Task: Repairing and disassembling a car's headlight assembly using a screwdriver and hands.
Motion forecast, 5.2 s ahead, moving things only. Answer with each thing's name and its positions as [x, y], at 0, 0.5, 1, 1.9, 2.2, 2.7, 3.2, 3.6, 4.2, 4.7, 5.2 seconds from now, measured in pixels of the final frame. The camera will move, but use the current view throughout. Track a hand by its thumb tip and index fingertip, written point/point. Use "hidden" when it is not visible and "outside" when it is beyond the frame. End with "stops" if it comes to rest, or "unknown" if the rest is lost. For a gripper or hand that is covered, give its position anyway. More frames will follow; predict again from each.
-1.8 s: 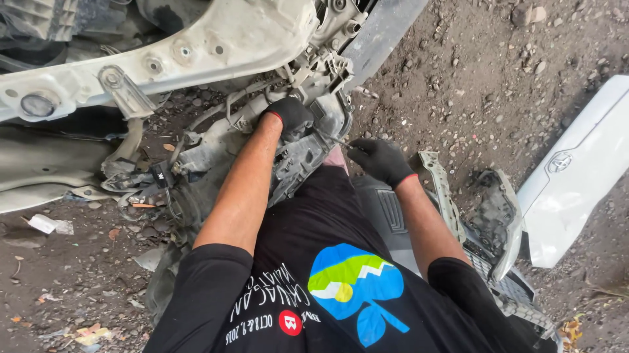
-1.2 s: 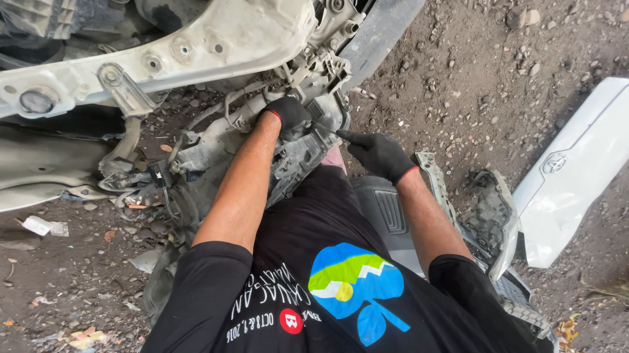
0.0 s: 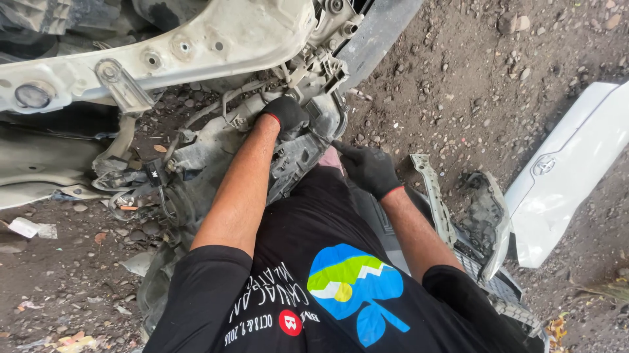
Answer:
screwdriver with bent metal shaft: [332, 143] [331, 143] [331, 145] [332, 143] [333, 141] [340, 141] [345, 130] [348, 113] [358, 111] [344, 116] [344, 121]
left hand: [288, 128]/[291, 125] [296, 122]/[294, 121] [292, 121]/[292, 120] [295, 124]/[296, 124] [290, 126]/[292, 123] [306, 114]/[301, 118] [295, 127]/[300, 125] [299, 121]/[298, 120] [310, 111]/[312, 116] stops
right hand: [342, 158]/[334, 142] [343, 159]/[333, 142] [343, 161]/[334, 143] [343, 160]/[334, 142] [342, 158]/[334, 141] [349, 158]/[346, 141] [355, 139]/[350, 130] [356, 114]/[349, 110] [368, 131]/[362, 107] [355, 137]/[349, 122] [357, 145]/[350, 129]

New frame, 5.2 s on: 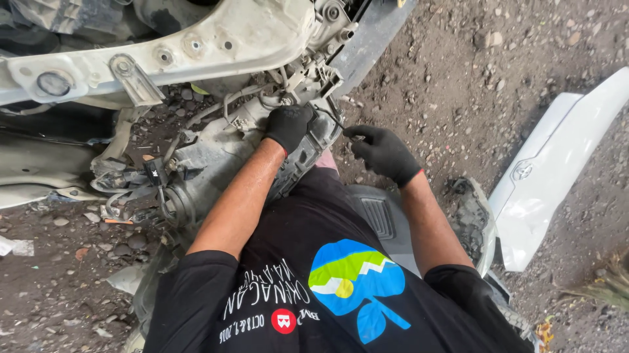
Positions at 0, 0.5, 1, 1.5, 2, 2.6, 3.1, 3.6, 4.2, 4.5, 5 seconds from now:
screwdriver with bent metal shaft: [340, 125] [327, 127] [312, 112] [313, 116] [320, 119] [315, 120] [322, 124] [312, 134] [315, 125] [320, 126] [321, 124]
right hand: [354, 146]/[346, 133] [332, 127]/[328, 122] [307, 118]/[314, 116] [307, 121]/[311, 117] [325, 111]/[321, 112] [322, 118]/[318, 114] [330, 123]/[325, 119] [312, 139]/[309, 129] [320, 124]/[316, 120] [329, 126]/[323, 124] [331, 125]/[325, 122]

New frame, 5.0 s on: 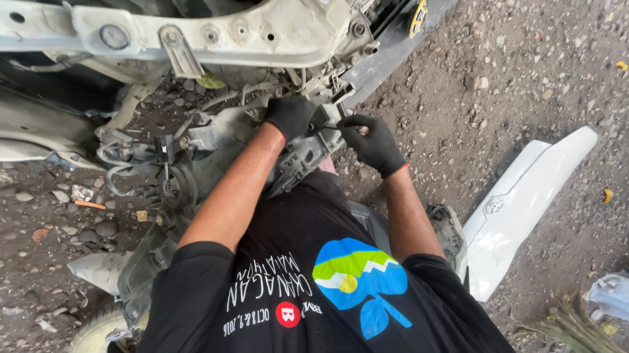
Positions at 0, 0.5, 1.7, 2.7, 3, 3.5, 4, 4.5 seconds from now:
screwdriver with bent metal shaft: [335, 128] [352, 115] [344, 132] [348, 122] [349, 124] [334, 114] [333, 110] [328, 105]
dusty gray headlight assembly: [215, 174] [259, 177] stops
left hand: [305, 119]/[304, 123] [289, 96]/[289, 86] [291, 104]/[292, 106] [290, 115]/[276, 121] [274, 121]/[273, 116] [293, 109]/[296, 107] stops
right hand: [345, 131]/[339, 127] [360, 124]/[356, 116] [347, 141]/[346, 120] [355, 134]/[350, 120] [354, 138]/[348, 124] [344, 129]/[336, 114] [344, 126]/[338, 112] [342, 116]/[333, 105]

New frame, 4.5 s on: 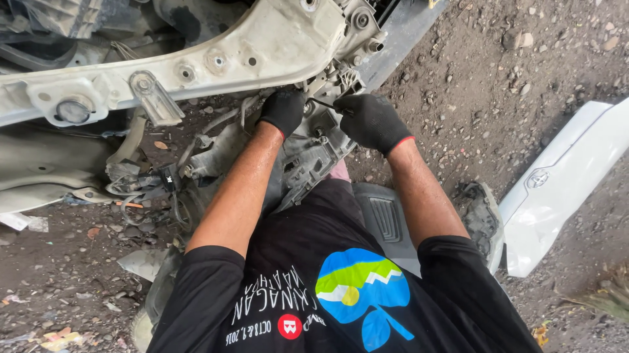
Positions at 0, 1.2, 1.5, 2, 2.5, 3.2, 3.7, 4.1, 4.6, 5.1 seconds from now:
screwdriver with bent metal shaft: [329, 106] [327, 99] [326, 100] [327, 103] [321, 99] [319, 101] [325, 107] [326, 123] [306, 124] [300, 123]
left hand: [299, 104]/[299, 105] [303, 107]/[289, 106] [298, 108]/[287, 108] [298, 108]/[286, 107] [293, 107]/[289, 105] [300, 109]/[290, 105] [290, 105]/[289, 99] [284, 104]/[282, 98] [295, 103]/[291, 100] [298, 98]/[298, 91]
right hand: [344, 118]/[335, 105] [336, 99]/[334, 93] [337, 102]/[335, 98] [346, 113]/[331, 101] [341, 102]/[334, 102] [338, 98]/[336, 96] [343, 111]/[336, 111] [338, 132]/[334, 129] [316, 135]/[319, 138] [304, 138]/[308, 137]

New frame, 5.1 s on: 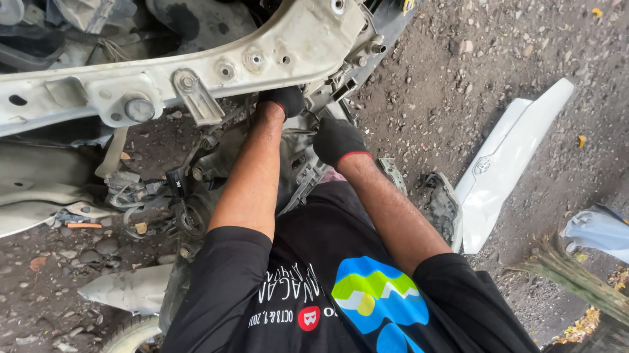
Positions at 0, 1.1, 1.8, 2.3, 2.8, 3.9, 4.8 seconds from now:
screwdriver with bent metal shaft: [316, 119] [325, 136] [345, 128] [334, 133] [331, 138] [330, 147] [332, 145]
dusty gray headlight assembly: [281, 174] [282, 174] [275, 185] [270, 200] [280, 214] [306, 211] [310, 209]
left hand: [300, 96]/[297, 90] [293, 101]/[289, 99] [270, 78]/[257, 53] [265, 106]/[258, 96] [262, 119]/[265, 102] [285, 149]/[278, 121] [272, 144]/[287, 130]
right hand: [322, 134]/[323, 133] [341, 141]/[329, 132] [355, 143]/[352, 134] [348, 149]/[337, 140] [345, 156]/[343, 139] [347, 161]/[343, 149] [346, 158]/[342, 150]

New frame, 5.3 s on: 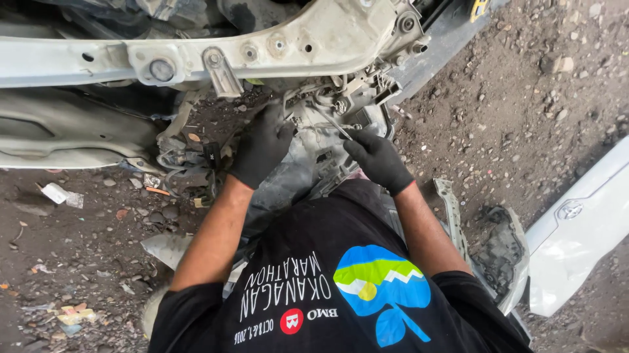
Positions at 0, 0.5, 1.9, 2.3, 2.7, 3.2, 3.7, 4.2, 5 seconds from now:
screwdriver with bent metal shaft: [340, 128] [318, 122] [304, 122] [300, 121] [300, 120] [300, 119] [302, 120] hidden hidden
left hand: [292, 126]/[287, 114] [294, 115]/[295, 128] [292, 115]/[296, 127] [293, 116]/[296, 129] [295, 114]/[297, 131] [294, 113]/[294, 128] [295, 113]/[296, 128] [298, 121]/[296, 134] [297, 122]/[298, 131]
right hand: [347, 145]/[348, 133] [338, 139]/[321, 119] [312, 120]/[309, 116] [307, 115]/[309, 112] [298, 114]/[307, 109] [309, 117]/[305, 115] [310, 119]/[307, 117] [304, 121]/[306, 120] [299, 117]/[312, 115]

